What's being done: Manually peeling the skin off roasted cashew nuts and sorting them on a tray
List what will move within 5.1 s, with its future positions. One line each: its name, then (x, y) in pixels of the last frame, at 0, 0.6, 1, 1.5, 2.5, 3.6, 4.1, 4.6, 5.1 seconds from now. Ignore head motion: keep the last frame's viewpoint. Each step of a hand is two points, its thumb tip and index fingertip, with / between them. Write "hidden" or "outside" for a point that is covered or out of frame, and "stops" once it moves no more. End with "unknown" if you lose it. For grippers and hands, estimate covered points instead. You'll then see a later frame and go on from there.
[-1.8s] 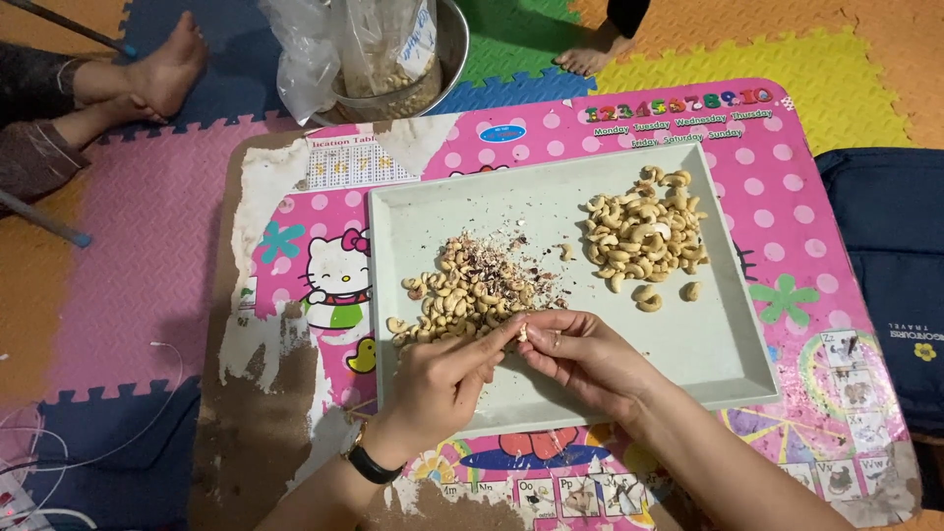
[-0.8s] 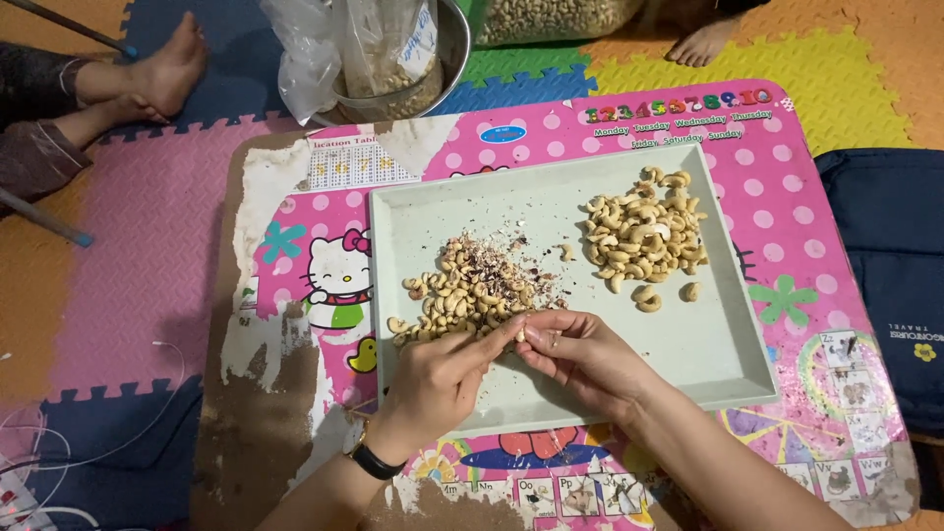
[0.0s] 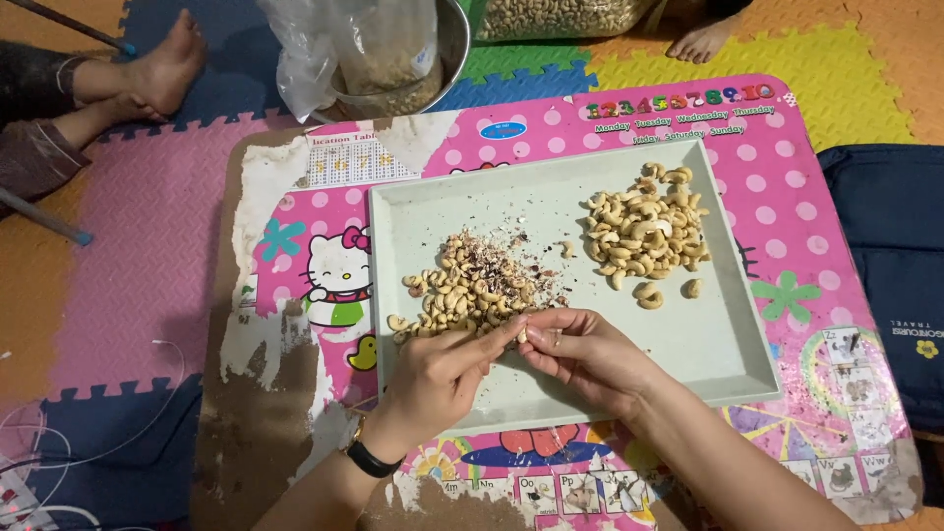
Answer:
small dark-handled peeling knife: hidden (475, 340) (468, 353) (474, 333) (385, 345) hidden (437, 365) stops
small cashew piece: (521, 335) (517, 331) (515, 322) (526, 317) hidden (570, 284) stops
left hand: (485, 353)/(521, 320) (482, 343)/(488, 321) (498, 347)/(498, 346) (485, 331)/(490, 326) (398, 365)/(388, 362) (474, 353)/(486, 298) (481, 353)/(507, 304) (488, 356)/(516, 308) (480, 347)/(508, 302)
right hand: (535, 336)/(521, 325) (537, 331)/(522, 318) (537, 332)/(520, 308) (539, 329)/(526, 312) outside/(490, 480) (528, 335)/(508, 318) (531, 334)/(516, 318) stops

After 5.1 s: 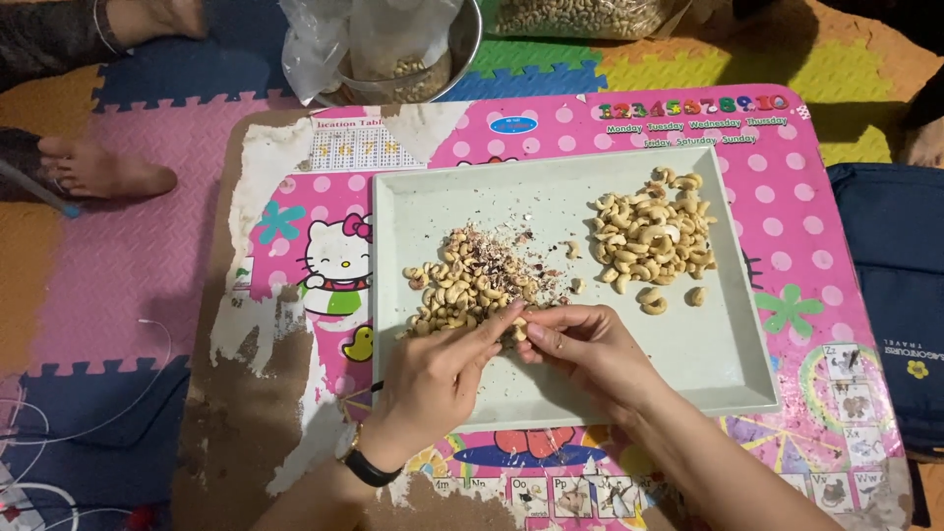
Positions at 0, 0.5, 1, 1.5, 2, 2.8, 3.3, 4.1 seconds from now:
small dark-handled peeling knife: (445, 355) (462, 347) (455, 361) (453, 359) (452, 357) stops

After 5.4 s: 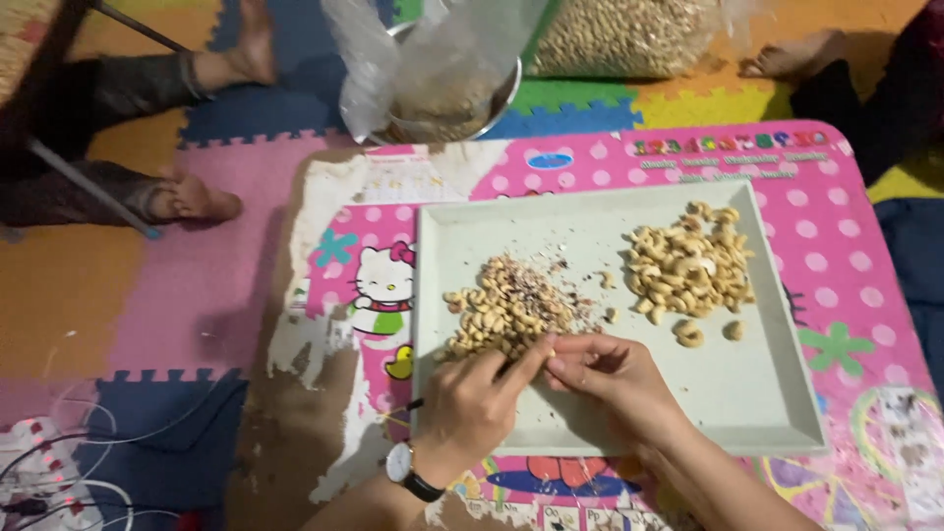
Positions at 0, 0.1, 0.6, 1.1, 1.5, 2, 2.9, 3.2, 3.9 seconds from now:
left hand: (504, 363)/(548, 331) (514, 369)/(554, 334) (523, 367)/(523, 363) (522, 372)/(539, 321) (525, 370)/(545, 322) (513, 369)/(552, 327) (527, 373)/(557, 331) (509, 369)/(555, 338) (527, 375)/(560, 337)
right hand: (555, 370)/(549, 351) (559, 368)/(547, 344) (569, 357)/(554, 326) (565, 360)/(559, 338) (561, 366)/(560, 356) (558, 370)/(557, 362) (560, 373)/(559, 347) (557, 377)/(558, 354) (564, 373)/(565, 347)

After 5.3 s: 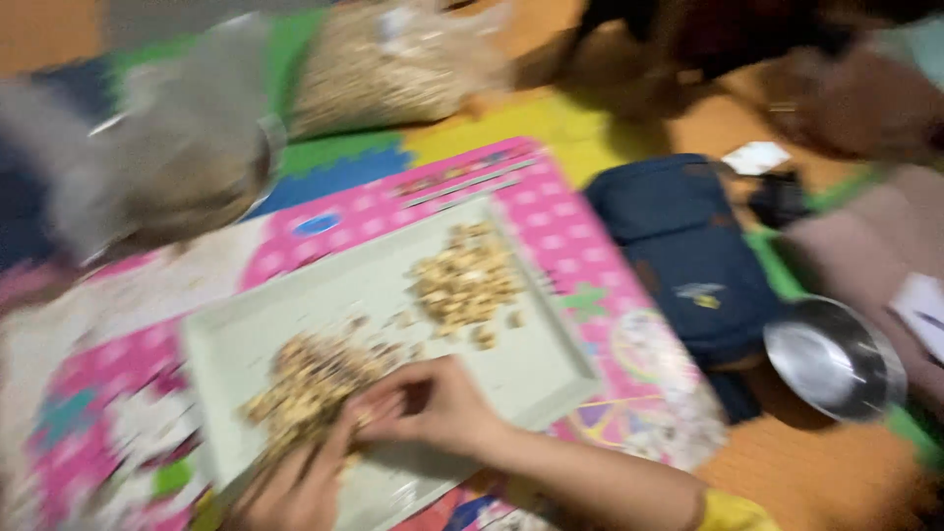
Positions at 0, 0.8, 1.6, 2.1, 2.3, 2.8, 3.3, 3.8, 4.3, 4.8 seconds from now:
small dark-handled peeling knife: hidden hidden (312, 472) (311, 475) (313, 477) (332, 474) (255, 436) (331, 487) (315, 482) (308, 490)
cashew nut: hidden hidden hidden hidden hidden hidden hidden (378, 433) (374, 426) (374, 413)
left hand: (323, 462)/(344, 418) (332, 460)/(333, 406) (333, 453)/(360, 404) (351, 447)/(351, 395) (340, 439)/(342, 390) (287, 429)/(285, 397) (273, 432)/(264, 421) (364, 463)/(374, 449) (357, 457)/(339, 403) (352, 451)/(347, 396)
right hand: (369, 434)/(362, 407) (385, 415)/(368, 397) (386, 432)/(376, 409) (387, 427)/(377, 401) (393, 413)/(386, 390) (411, 372)/(405, 353) (423, 362)/(413, 357) (387, 431)/(382, 416) (389, 426)/(380, 414) (388, 433)/(371, 394)

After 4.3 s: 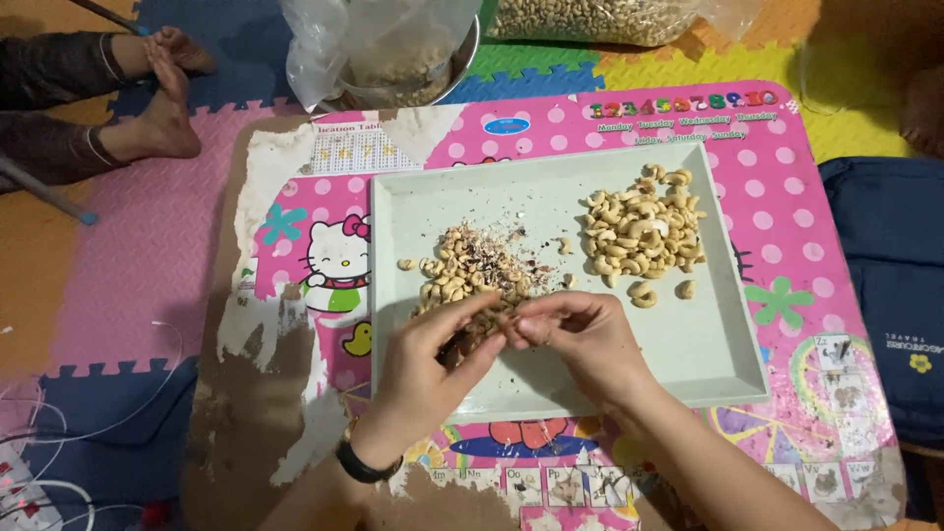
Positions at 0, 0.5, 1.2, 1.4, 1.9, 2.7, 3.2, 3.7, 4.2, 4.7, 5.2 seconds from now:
left hand: (494, 342)/(494, 287) (490, 335)/(504, 284) (486, 332)/(509, 286) (479, 335)/(509, 289) (483, 335)/(512, 290) (476, 320)/(504, 285) (478, 328)/(510, 293) (485, 338)/(512, 290) (494, 341)/(519, 296) stops
right hand: (523, 329)/(518, 315) (520, 335)/(514, 294) (524, 332)/(520, 308) (525, 336)/(520, 307) (525, 334)/(519, 305) (518, 341)/(514, 314) (523, 334)/(517, 309) (523, 339)/(510, 305) (524, 338)/(517, 309) stops

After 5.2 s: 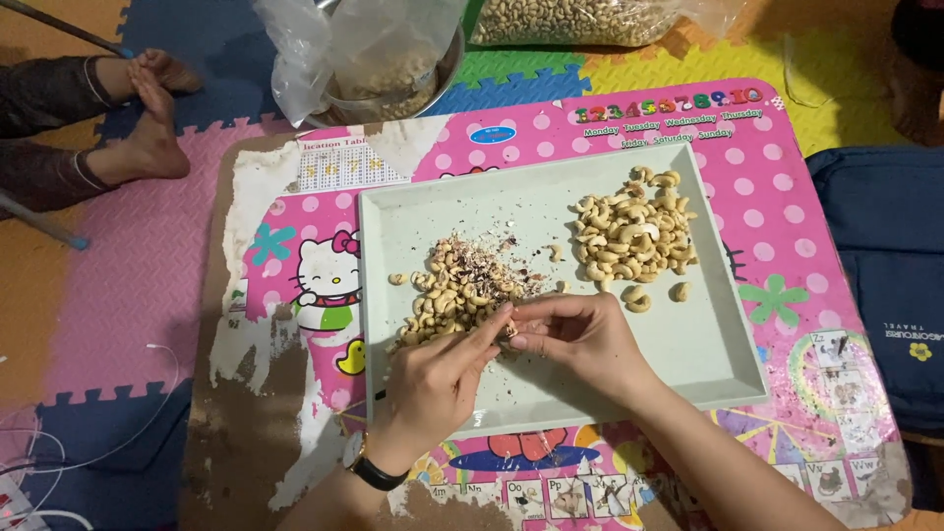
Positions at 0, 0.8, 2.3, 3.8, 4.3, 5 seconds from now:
left hand: (487, 348)/(505, 305) (484, 349)/(505, 302) (481, 345)/(484, 333) (480, 340)/(502, 303) stops

